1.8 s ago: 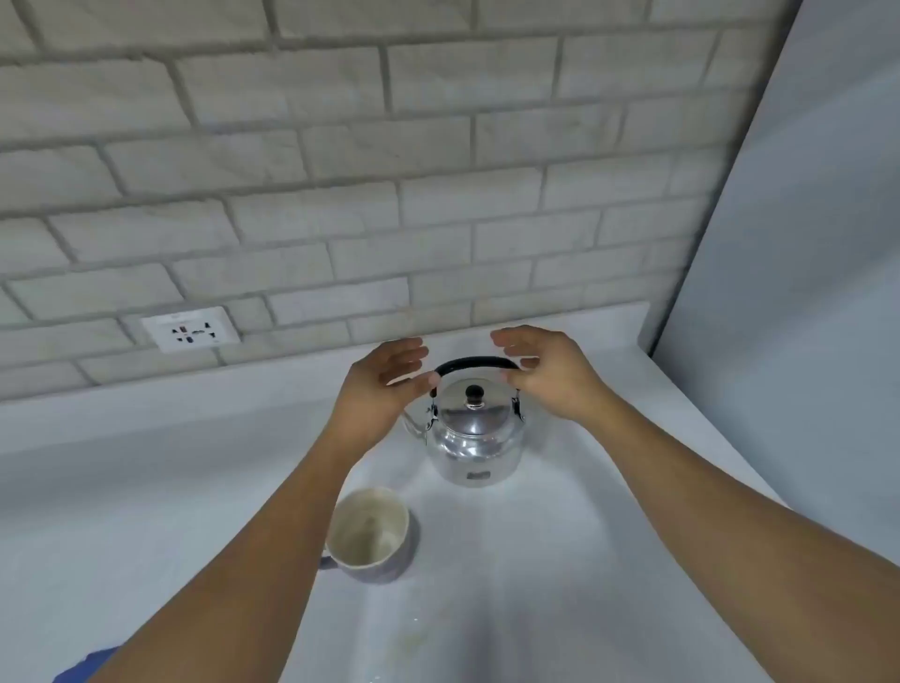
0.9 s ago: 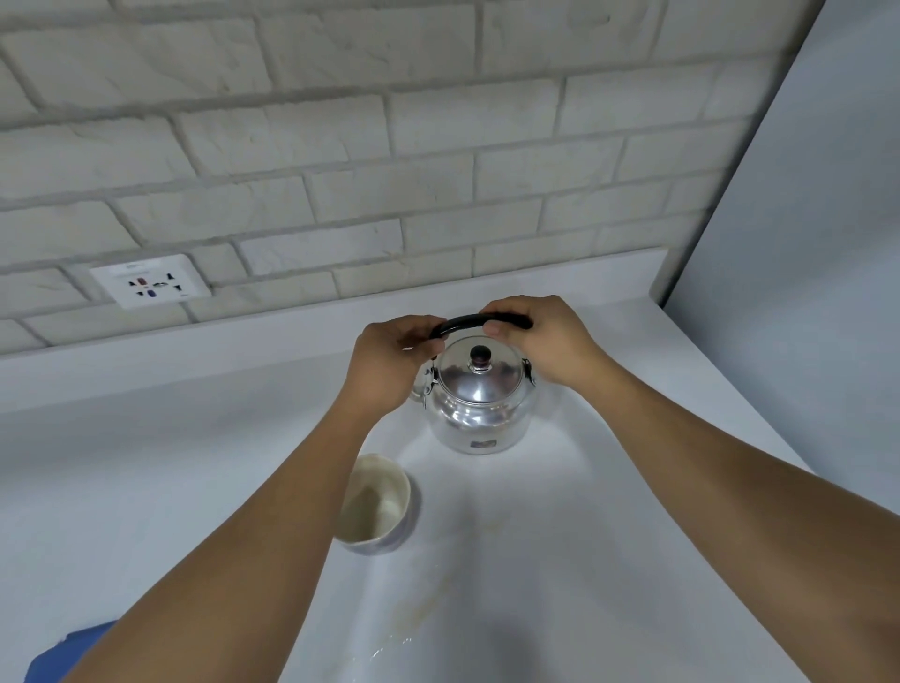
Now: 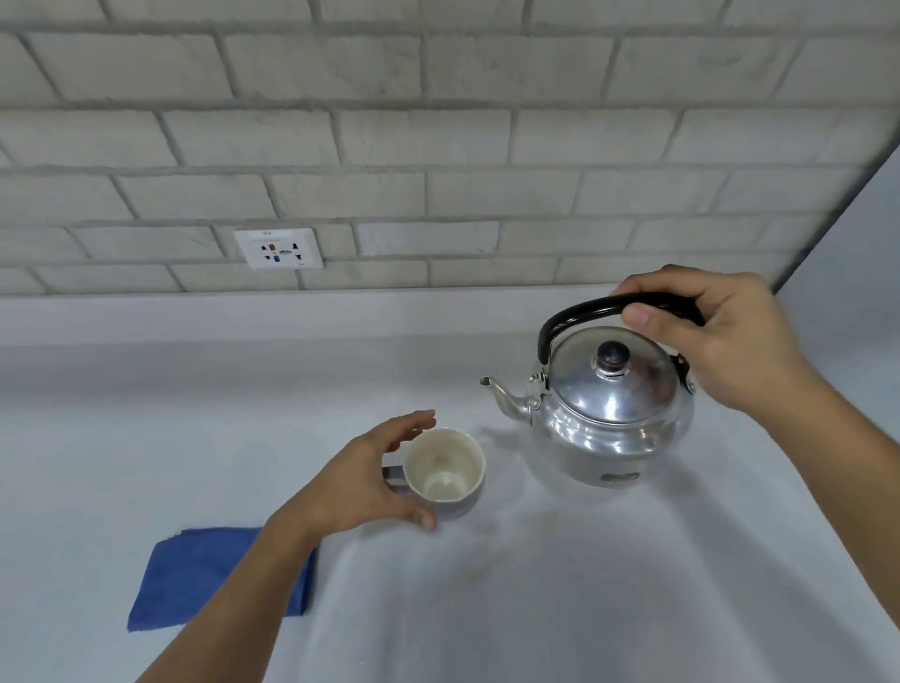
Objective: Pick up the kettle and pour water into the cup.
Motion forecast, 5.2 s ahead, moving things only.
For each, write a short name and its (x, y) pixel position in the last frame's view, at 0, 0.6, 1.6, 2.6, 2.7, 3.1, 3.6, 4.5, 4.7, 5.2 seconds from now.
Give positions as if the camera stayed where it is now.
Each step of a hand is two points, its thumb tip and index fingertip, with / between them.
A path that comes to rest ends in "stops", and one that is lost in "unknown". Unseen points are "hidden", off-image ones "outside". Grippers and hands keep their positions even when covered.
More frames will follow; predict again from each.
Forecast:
silver kettle with black handle: (610, 404) (594, 440) (585, 440) (584, 434) (585, 434) (581, 433) (582, 432) (597, 439) (596, 423) (581, 377)
left hand: (436, 530)/(437, 417) (448, 515)/(434, 425) (447, 516)/(434, 426) (444, 517)/(434, 427) (444, 517)/(434, 427) (441, 518)/(433, 427) (443, 516)/(433, 427) (440, 521)/(435, 424) (455, 452)/(444, 369) (541, 329)/(547, 314)
right hand: (628, 311)/(618, 294) (573, 376)/(563, 360) (525, 398)/(518, 400) (500, 392)/(494, 395) (498, 394)/(492, 396) (493, 392)/(490, 392) (487, 390)/(488, 390) (594, 368)/(588, 353) (605, 348)/(600, 333) (603, 302)/(603, 290)

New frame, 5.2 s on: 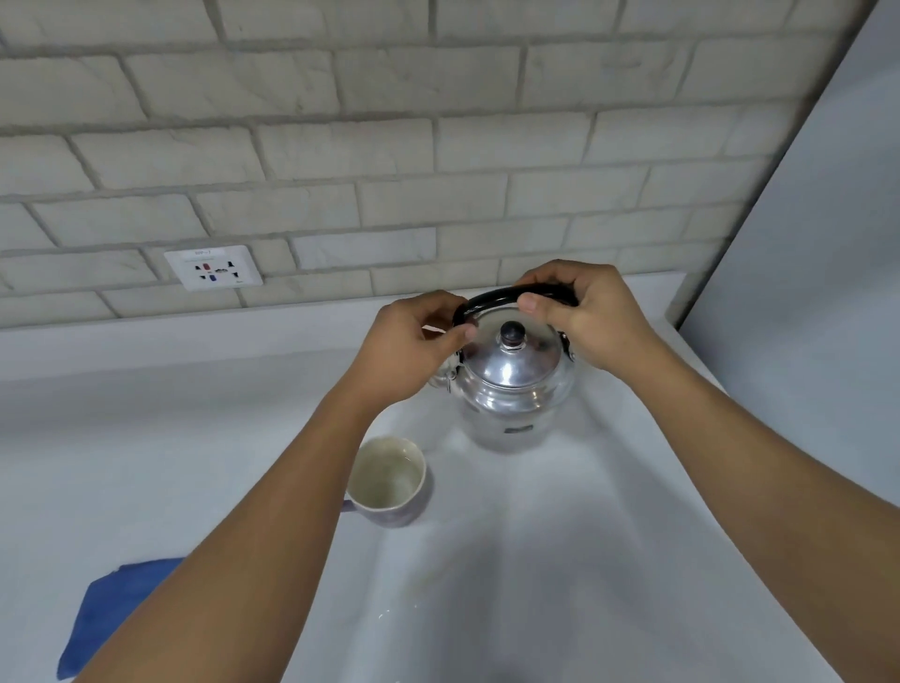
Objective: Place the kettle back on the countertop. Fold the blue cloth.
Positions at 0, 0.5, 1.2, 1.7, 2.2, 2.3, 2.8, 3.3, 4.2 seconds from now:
blue cloth: (115, 606) (115, 606) (115, 606) (115, 606) (115, 606) (115, 606) (155, 623) (146, 631) outside
left hand: (467, 331)/(472, 316) (471, 348)/(472, 339) (461, 345)/(464, 337) (434, 361)/(432, 330) (246, 518)/(251, 467) (213, 550)/(221, 494) (142, 652)/(158, 554) (111, 599)/(128, 595) (373, 679)/(381, 661)
right hand: (520, 301)/(518, 289) (518, 323)/(512, 313) (511, 323)/(505, 312) (498, 328)/(487, 309) (323, 452)/(307, 432) (277, 486)/(265, 463) (226, 589)/(262, 522) (226, 588)/(236, 584) (506, 613)/(487, 593)

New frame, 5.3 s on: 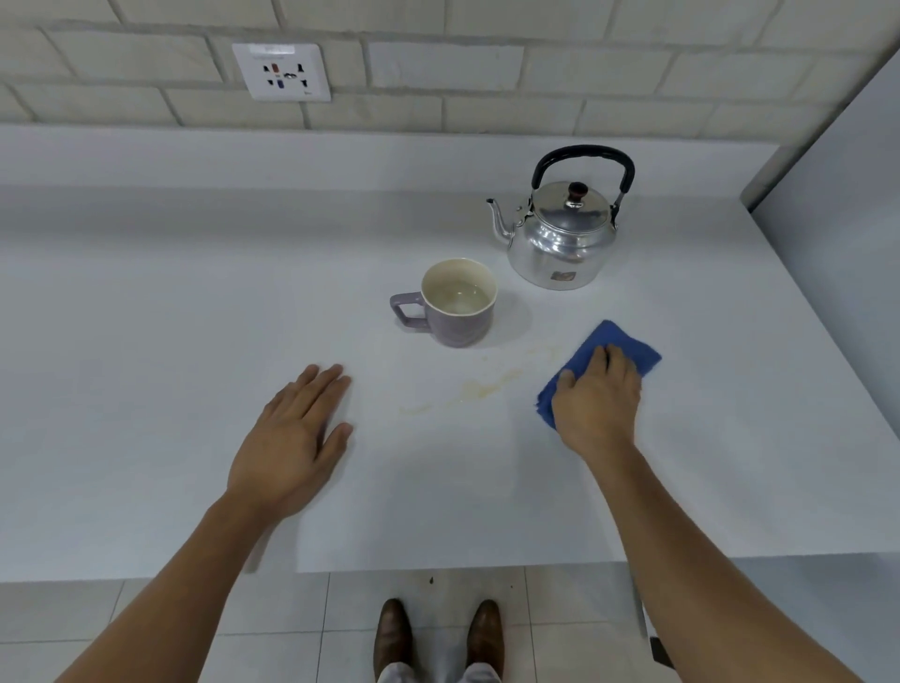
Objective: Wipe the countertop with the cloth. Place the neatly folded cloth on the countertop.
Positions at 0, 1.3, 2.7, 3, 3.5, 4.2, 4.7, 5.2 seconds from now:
blue cloth: (598, 366) (532, 392) (460, 396) (382, 419) (438, 459) (442, 463) (391, 419) (278, 376)
left hand: (342, 420)/(341, 377) (367, 451)/(340, 371) (366, 498)/(330, 369) (366, 496)/(332, 369) (370, 418)/(367, 377) (387, 428)/(391, 426) (323, 395)/(320, 384) (214, 351)/(215, 337)
right hand: (572, 376)/(606, 353) (535, 425)/(522, 389) (464, 441)/(451, 388) (392, 463)/(362, 416) (491, 423)/(473, 404) (494, 462)/(499, 461) (455, 388)/(456, 381) (345, 360)/(345, 338)

